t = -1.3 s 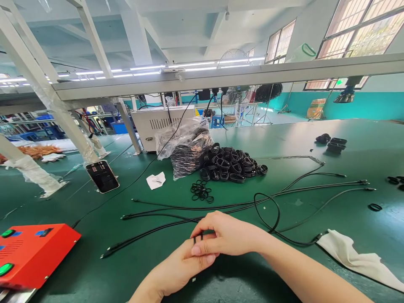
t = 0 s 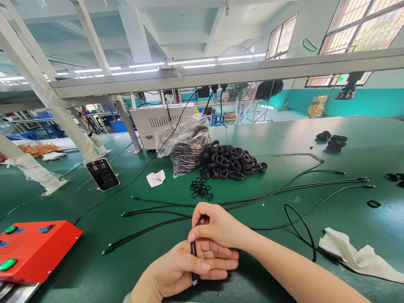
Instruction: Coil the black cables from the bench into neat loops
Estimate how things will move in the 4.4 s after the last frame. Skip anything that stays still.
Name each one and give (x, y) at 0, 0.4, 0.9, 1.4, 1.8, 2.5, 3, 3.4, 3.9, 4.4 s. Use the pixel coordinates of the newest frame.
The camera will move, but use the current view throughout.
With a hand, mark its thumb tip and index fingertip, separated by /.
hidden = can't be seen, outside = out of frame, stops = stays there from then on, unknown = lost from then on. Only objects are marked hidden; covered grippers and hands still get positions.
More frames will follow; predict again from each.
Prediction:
black cable: (194, 246) (183, 251) (188, 261) (189, 243) (181, 249) (180, 238) (180, 251) (187, 262) (174, 233) (187, 250)
left hand: (211, 271)/(229, 251) (195, 235)/(208, 217) (174, 214)/(183, 195) (191, 228)/(209, 227) (193, 227)/(207, 221) (189, 227)/(195, 201) (190, 238)/(204, 214) (202, 262)/(217, 226) (182, 220)/(192, 201) (194, 229)/(210, 227)
right hand: (185, 235)/(197, 228) (188, 231)/(191, 241) (215, 276)/(214, 282) (202, 217)/(199, 223) (193, 230)/(190, 235) (201, 260)/(197, 253) (201, 242)/(192, 237) (206, 225)/(195, 208) (213, 267)/(205, 266) (199, 228)/(195, 230)

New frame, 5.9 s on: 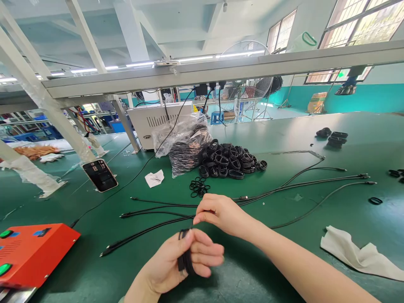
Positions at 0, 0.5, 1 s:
black cable: (186, 255) (160, 223) (192, 247)
left hand: (191, 229)/(206, 236) (157, 204)/(162, 189) (196, 228)/(210, 220)
right hand: (195, 217)/(197, 218) (206, 248)/(209, 249) (205, 218)/(205, 222)

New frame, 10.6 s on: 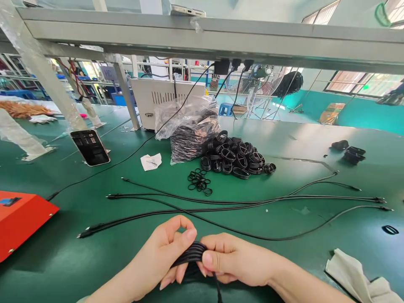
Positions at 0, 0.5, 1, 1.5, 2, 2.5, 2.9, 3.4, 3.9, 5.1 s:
black cable: (191, 254) (196, 256) (199, 260) (202, 259) (189, 253) (192, 250) (194, 254) (210, 189) (221, 187) (242, 232)
left hand: (196, 225)/(193, 242) (193, 224)/(201, 231) (198, 232)/(199, 232) (199, 240)/(206, 230) (193, 218)/(206, 219) (186, 216)/(204, 231) (189, 226)/(207, 232) (169, 197)/(168, 197) (171, 203)/(171, 203) (194, 240)/(199, 232)
right hand: (205, 258)/(209, 270) (211, 228)/(215, 248) (213, 235)/(218, 251) (213, 232)/(218, 250) (196, 239)/(195, 238) (193, 232)/(205, 236) (191, 234)/(204, 238) (241, 191)/(235, 187) (249, 193)/(240, 179) (271, 206)/(252, 182)

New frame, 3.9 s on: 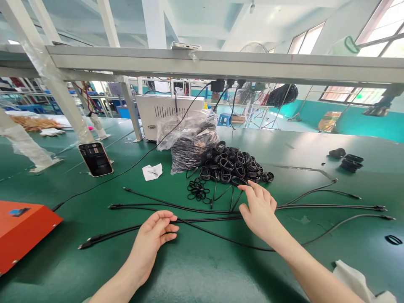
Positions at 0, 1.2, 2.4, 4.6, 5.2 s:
black cable: (221, 197) (239, 241) (296, 291) (287, 235) (277, 223)
left hand: (172, 212)/(172, 213) (192, 248)/(197, 241) outside (202, 251)/(217, 266) (211, 263)/(226, 246)
right hand: (248, 203)/(240, 188) (267, 215)/(248, 191) outside/(220, 302) (211, 232)/(213, 238) (197, 217)/(200, 224)

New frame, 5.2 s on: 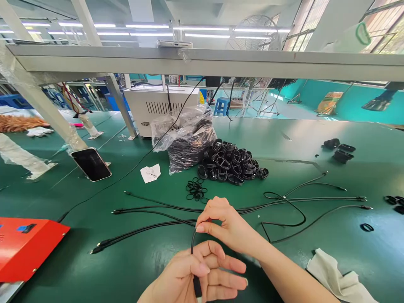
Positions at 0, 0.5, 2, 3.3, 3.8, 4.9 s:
black cable: (268, 231) (267, 252) (275, 259) (257, 262) (271, 256) (256, 248)
left hand: (210, 268)/(223, 255) (159, 258)/(175, 224) outside (144, 286)/(155, 233) (155, 259)/(163, 223) (149, 266)/(163, 230)
right hand: (196, 226)/(200, 230) (180, 275)/(174, 285) (182, 298)/(185, 288) unknown

